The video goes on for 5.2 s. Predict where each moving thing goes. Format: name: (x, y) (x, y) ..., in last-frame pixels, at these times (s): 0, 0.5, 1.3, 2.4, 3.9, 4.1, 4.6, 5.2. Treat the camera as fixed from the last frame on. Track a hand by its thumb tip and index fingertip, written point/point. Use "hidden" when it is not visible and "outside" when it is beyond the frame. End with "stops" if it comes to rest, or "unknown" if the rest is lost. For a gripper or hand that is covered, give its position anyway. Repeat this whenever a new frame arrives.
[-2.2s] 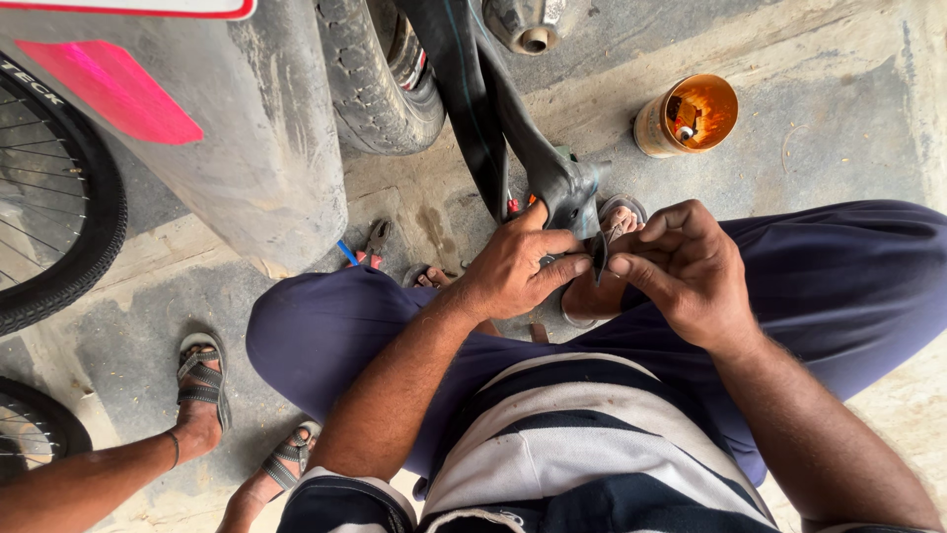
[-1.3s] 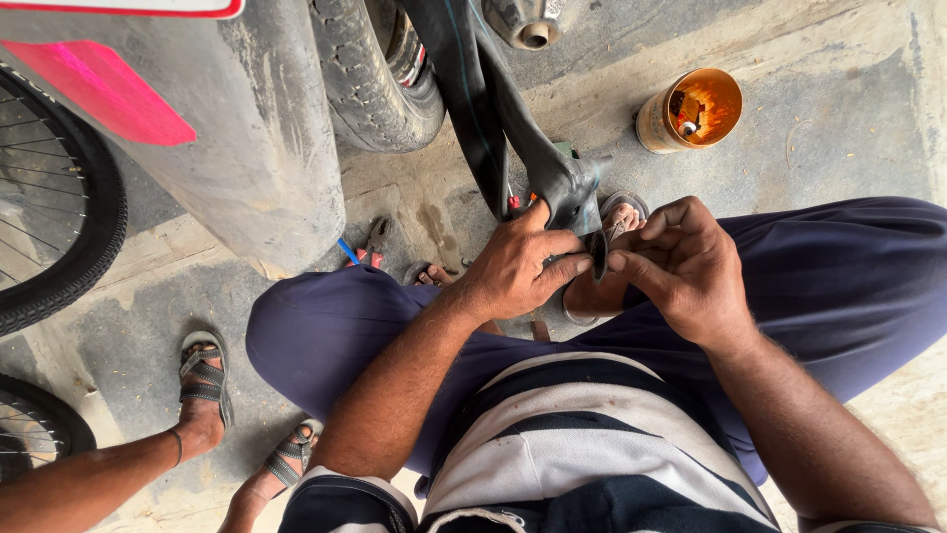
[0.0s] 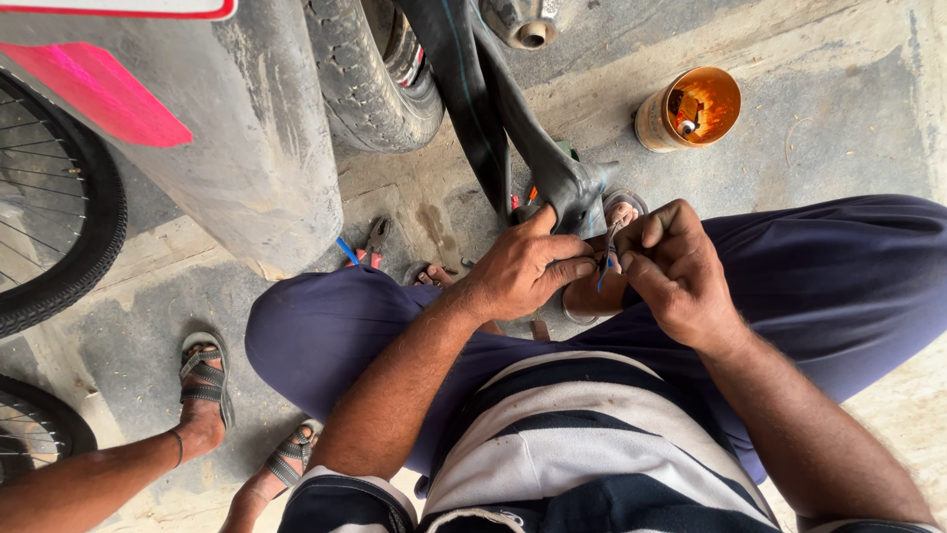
black rubber inner tube: (518, 130) (518, 130) (518, 122) (504, 121) (523, 177) (513, 149) (516, 140) (508, 145)
round rubber valve patch with brass stem: (602, 258) (604, 254) (589, 239) (589, 228) (648, 193) (662, 196) (650, 212) (581, 224)
blue plastic backing film: (611, 264) (610, 260) (628, 236) (504, 317) stops
left hand: (592, 273)/(591, 255) (592, 271)/(590, 252) (571, 247)/(580, 231) (578, 249)/(584, 235) (587, 281)/(580, 252) (587, 256)/(571, 223) (587, 250)/(566, 192) (591, 257)/(566, 208)
right hand: (628, 259)/(648, 242) (620, 264)/(649, 245) (669, 249)/(679, 234) (597, 244)/(614, 208) (669, 195)/(672, 191) (678, 207)/(685, 196) (671, 226)/(669, 205) (593, 224)/(637, 201)

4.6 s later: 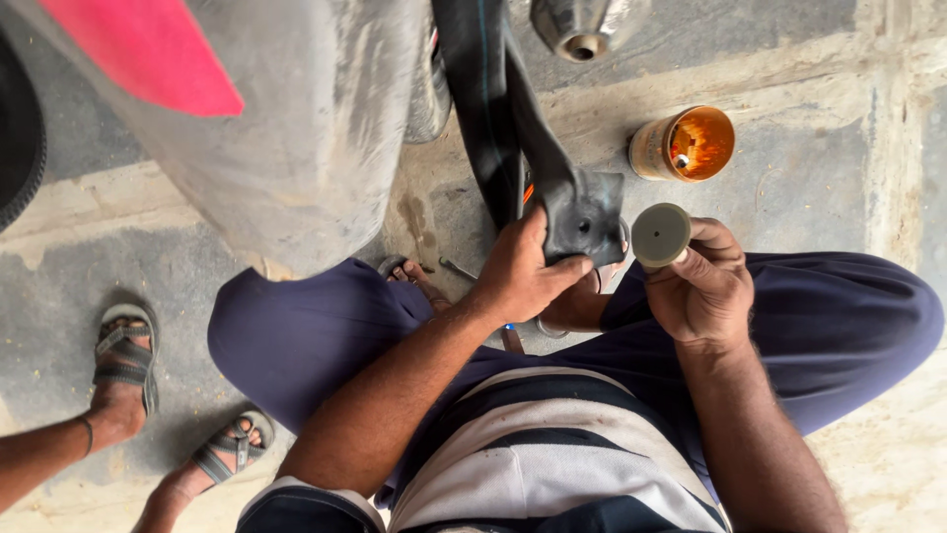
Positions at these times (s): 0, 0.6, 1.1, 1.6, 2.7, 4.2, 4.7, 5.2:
round rubber valve patch with brass stem: (660, 234) (593, 237) (585, 234) (585, 233) (570, 229) (575, 229) (573, 221) (577, 231)
left hand: (590, 263)/(575, 201) (592, 270)/(571, 217) (586, 268)/(567, 220) (584, 269)/(573, 228) (563, 207)/(560, 209) (571, 222)/(578, 219) (575, 239)/(570, 189) (580, 261)/(563, 187)
right hand: (678, 250)/(680, 230) (602, 238)/(657, 223) (593, 235)/(641, 220) (592, 239)/(637, 217) (574, 216)/(616, 177) (590, 210)/(621, 169) (592, 227)/(620, 170) (579, 250)/(605, 166)

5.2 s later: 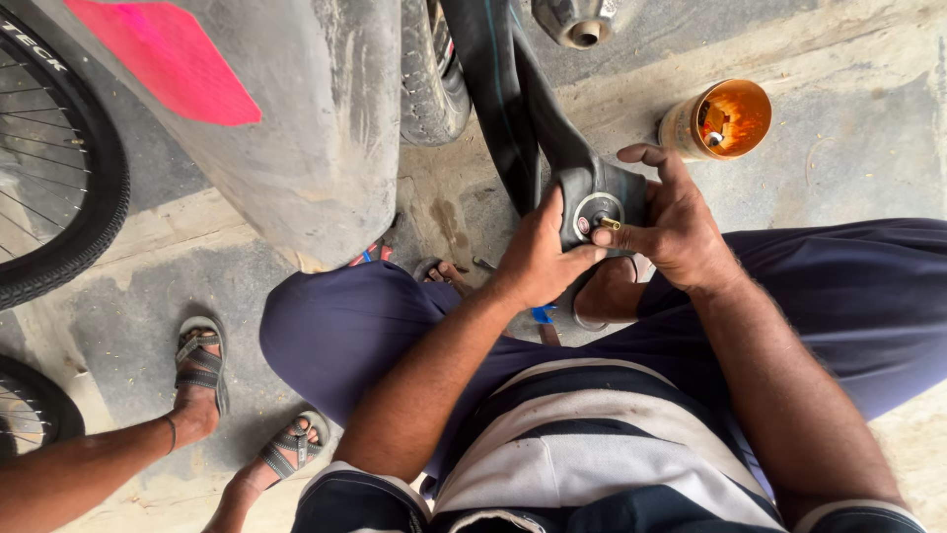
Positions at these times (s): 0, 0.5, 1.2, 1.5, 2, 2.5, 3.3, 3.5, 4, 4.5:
black rubber inner tube: (547, 130) (542, 127) (544, 118) (553, 111) (546, 122) (547, 124) (544, 129) (547, 128) (544, 131) (489, 137)
round rubber valve patch with brass stem: (598, 219) (599, 206) (601, 207) (591, 221) (592, 229) (577, 233) (587, 205) (592, 205) (590, 211) (518, 181)
left hand: (603, 249)/(582, 177) (580, 208)/(589, 175) (587, 226)/(599, 201) (577, 201)/(585, 193) (584, 208)/(581, 205) (580, 207)/(584, 206) (581, 218)/(572, 193) (577, 213)/(581, 208) (585, 215)/(586, 219) (511, 193)/(516, 189)
right hand: (600, 238)/(621, 152) (623, 205)/(643, 155) (636, 205)/(651, 156) (600, 206)/(627, 172) (593, 197)/(619, 171) (589, 228)/(614, 189) (594, 226)/(620, 168) (603, 226)/(625, 168) (603, 203)/(629, 177) (607, 160)/(623, 159)

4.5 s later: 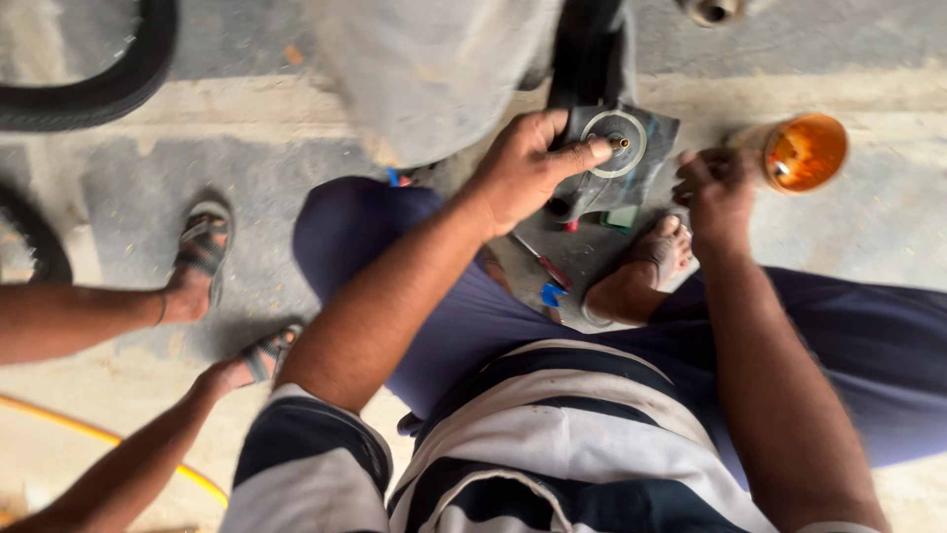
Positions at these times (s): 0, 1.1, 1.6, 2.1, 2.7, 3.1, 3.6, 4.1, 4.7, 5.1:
black rubber inner tube: (599, 89) hidden (618, 33) (673, 19) (679, 50) outside outside (789, 34) (776, 41) (768, 46)
round rubber valve patch with brass stem: (614, 144) hidden (587, 142) (643, 107) (684, 148) (745, 4) outside hidden hidden hidden
red-handled pliers: hidden hidden (595, 218) (800, 207) (771, 220) (871, 28) (829, 36) (945, 96) outside outside
left hand: (606, 153)/(605, 153) (581, 144)/(556, 105) (594, 158)/(589, 118) (666, 138)/(644, 77) (661, 96)/(681, 107) outside outside outside (743, 39)/outside (754, 31)/outside
right hand: (686, 154)/(700, 157) (523, 200)/(525, 191) (532, 205)/(529, 180) (785, 151)/(776, 151) (728, 176)/(732, 164) outside outside (886, 114)/(885, 90) outside outside/(861, 37)

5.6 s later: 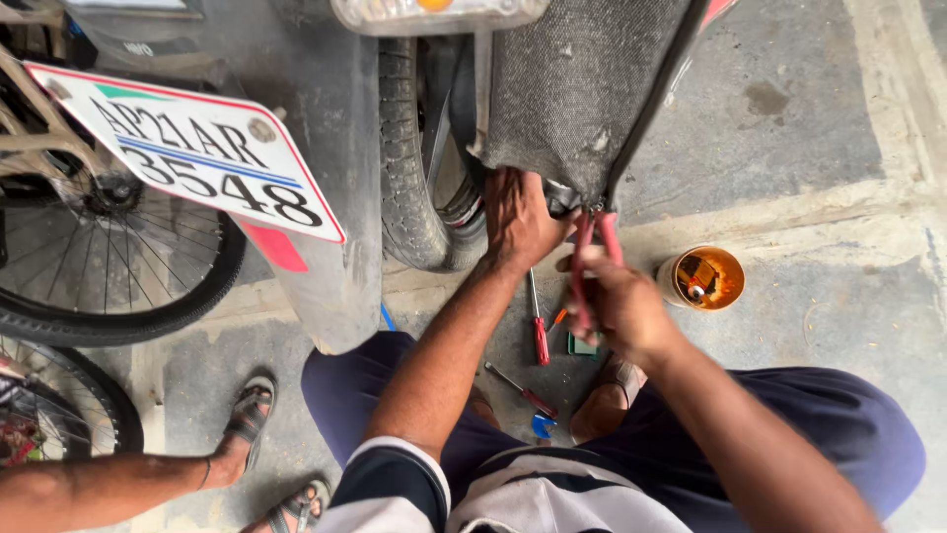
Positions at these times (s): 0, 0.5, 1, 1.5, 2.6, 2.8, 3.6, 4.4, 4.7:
black rubber inner tube: (559, 200) (470, 142) (467, 133) (466, 136) (466, 141) (460, 137) (460, 140) (583, 226) (596, 218)
round rubber valve patch with brass stem: hidden (560, 167) (556, 172) (552, 169) (558, 184) (556, 184) (548, 189) hidden hidden
red-handled pliers: (595, 237) (622, 226) (587, 188) (577, 186) (598, 212) (604, 213) (579, 199) (664, 206) (651, 149)
left hand: (587, 209)/(539, 162) (589, 208)/(527, 150) (588, 205)/(479, 138) (582, 203)/(478, 135) (587, 218)/(501, 154) (580, 214)/(504, 157) (579, 201)/(481, 163) (583, 193)/(555, 147) (590, 204)/(546, 173)
right hand: (607, 259)/(575, 276) (630, 263)/(639, 226) (594, 209)/(605, 208) (579, 209)/(608, 220) (600, 222)/(625, 204) (599, 229)/(623, 211) (579, 201)/(623, 218) (653, 230)/(646, 210) (633, 162)/(636, 154)

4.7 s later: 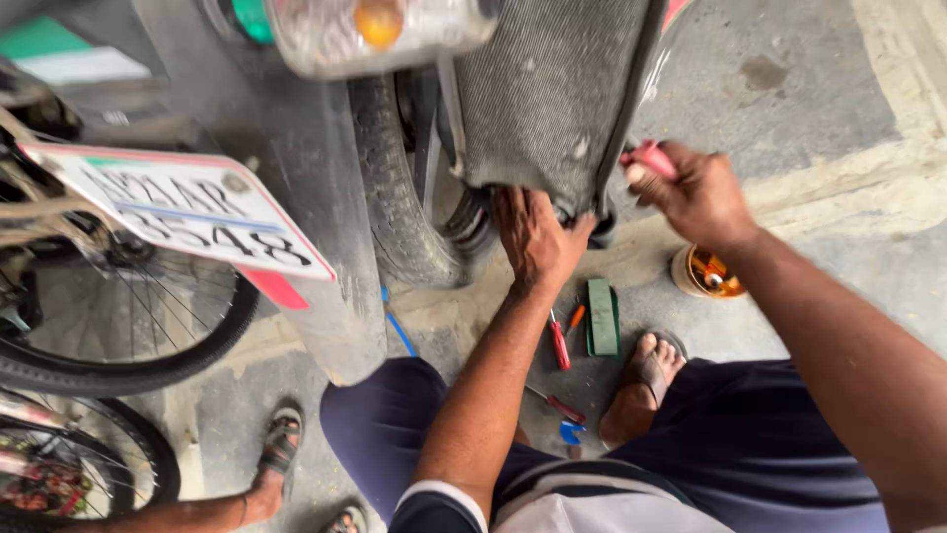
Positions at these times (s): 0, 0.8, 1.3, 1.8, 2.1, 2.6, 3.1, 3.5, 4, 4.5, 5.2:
black rubber inner tube: (598, 230) (595, 229) (588, 238) (582, 223) (590, 225) (581, 224) (579, 223) (589, 221) (574, 214) stops
round rubber valve patch with brass stem: hidden hidden hidden (573, 185) (576, 185) (573, 189) (589, 182) (583, 188) (584, 188) (589, 195) (581, 196)
red-handled pliers: (645, 158) (628, 180) (617, 200) (688, 189) (724, 193) (636, 221) (618, 234) (679, 208) (632, 224) (725, 219) (669, 225)
left hand: (591, 215)/(543, 190) (581, 224)/(530, 171) (576, 223)/(525, 182) (556, 211)/(562, 180) (562, 198)/(556, 186) (567, 193)/(564, 179) (572, 202)/(536, 168) (563, 220)/(520, 183) (568, 234)/(527, 192) (546, 198)/(523, 178) (530, 188)/(513, 183)
right hand: (628, 174)/(631, 163) (620, 203)/(618, 179) (608, 204)/(610, 186) (704, 214)/(656, 200) (722, 226)/(668, 224) (663, 218)/(621, 239) (649, 227)/(621, 229) (639, 262)/(703, 201) (615, 276)/(654, 211) (649, 273)/(708, 222) (631, 277)/(711, 215)

